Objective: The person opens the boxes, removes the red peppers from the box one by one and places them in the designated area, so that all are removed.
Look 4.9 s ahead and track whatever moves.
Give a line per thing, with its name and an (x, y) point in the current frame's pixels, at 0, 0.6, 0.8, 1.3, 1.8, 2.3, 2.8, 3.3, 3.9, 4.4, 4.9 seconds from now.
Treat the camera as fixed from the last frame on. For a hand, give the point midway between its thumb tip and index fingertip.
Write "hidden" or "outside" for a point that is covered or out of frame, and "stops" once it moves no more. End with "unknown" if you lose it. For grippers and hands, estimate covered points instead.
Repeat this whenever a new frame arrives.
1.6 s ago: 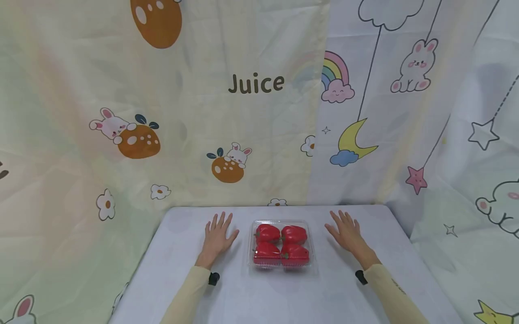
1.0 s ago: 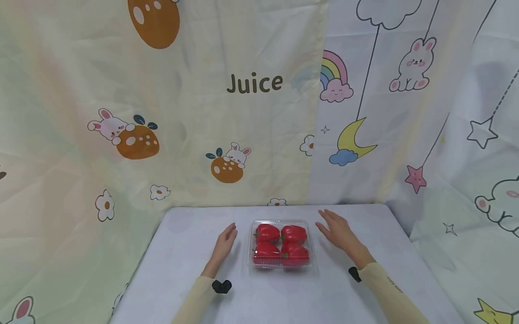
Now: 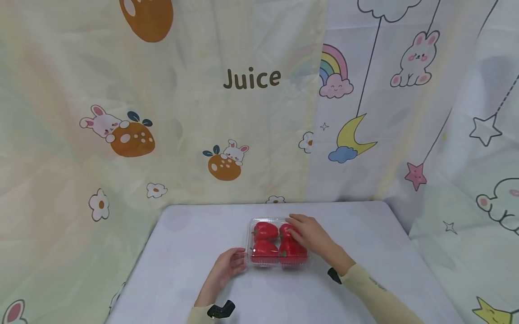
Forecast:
left hand: (242, 251) (244, 257) (244, 258) (246, 261) stops
right hand: (289, 229) (272, 242) (266, 248) (253, 261) (248, 267) (246, 271) stops

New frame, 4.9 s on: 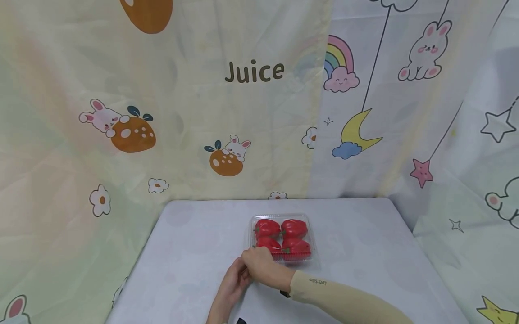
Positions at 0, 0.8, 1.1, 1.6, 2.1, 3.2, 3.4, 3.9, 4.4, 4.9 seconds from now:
left hand: (249, 258) (252, 261) (252, 261) (253, 261) (253, 261) (251, 258) (250, 255) (250, 239) (254, 232) (255, 230)
right hand: (249, 270) (251, 268) (251, 268) (249, 266) (251, 266) (258, 264) (261, 264) (274, 258) (286, 245) (303, 231)

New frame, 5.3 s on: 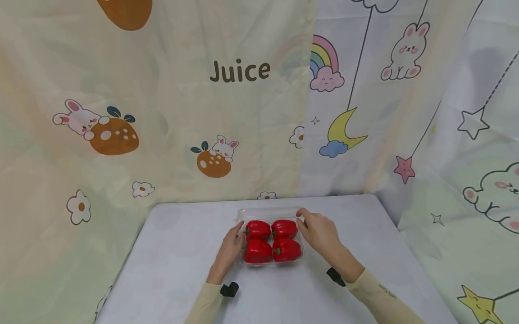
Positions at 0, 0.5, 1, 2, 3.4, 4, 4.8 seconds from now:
clear plastic clamshell box: (272, 238) (272, 235) (272, 235) (272, 236) (273, 247) stops
left hand: (245, 230) (246, 227) (245, 226) (246, 230) (247, 241) stops
right hand: (300, 222) (305, 211) (304, 200) (304, 183) (299, 200) (299, 206) (301, 208)

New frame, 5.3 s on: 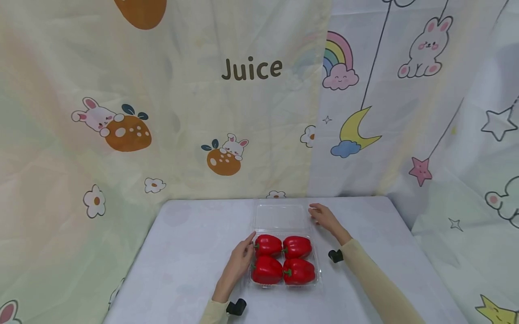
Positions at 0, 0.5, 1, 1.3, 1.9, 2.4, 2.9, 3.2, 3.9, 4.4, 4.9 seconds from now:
right hand: (311, 209) (313, 211) (309, 212) (305, 214) (298, 222) (294, 231) (290, 241) (290, 246) (294, 252) stops

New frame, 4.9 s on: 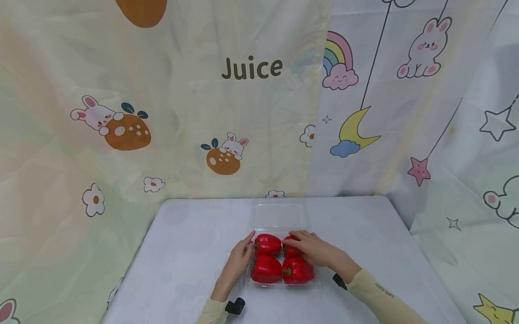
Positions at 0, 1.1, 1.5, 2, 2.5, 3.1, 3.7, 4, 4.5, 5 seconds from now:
red bell pepper: (295, 246) (295, 245) (295, 244) (295, 243) (296, 242) (297, 239) (299, 231) (301, 227) (304, 222) (309, 217)
right hand: (294, 255) (294, 253) (294, 250) (295, 248) (296, 245) (298, 242) (300, 235) (302, 231) (305, 225) (310, 220)

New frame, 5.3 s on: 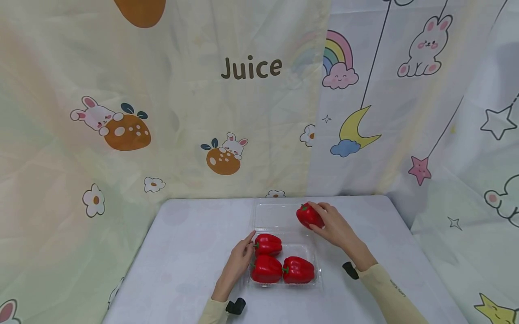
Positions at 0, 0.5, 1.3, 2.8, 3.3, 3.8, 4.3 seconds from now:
red bell pepper: (311, 215) (314, 214) (323, 213) (327, 217) stops
right hand: (313, 218) (317, 216) (326, 213) stops

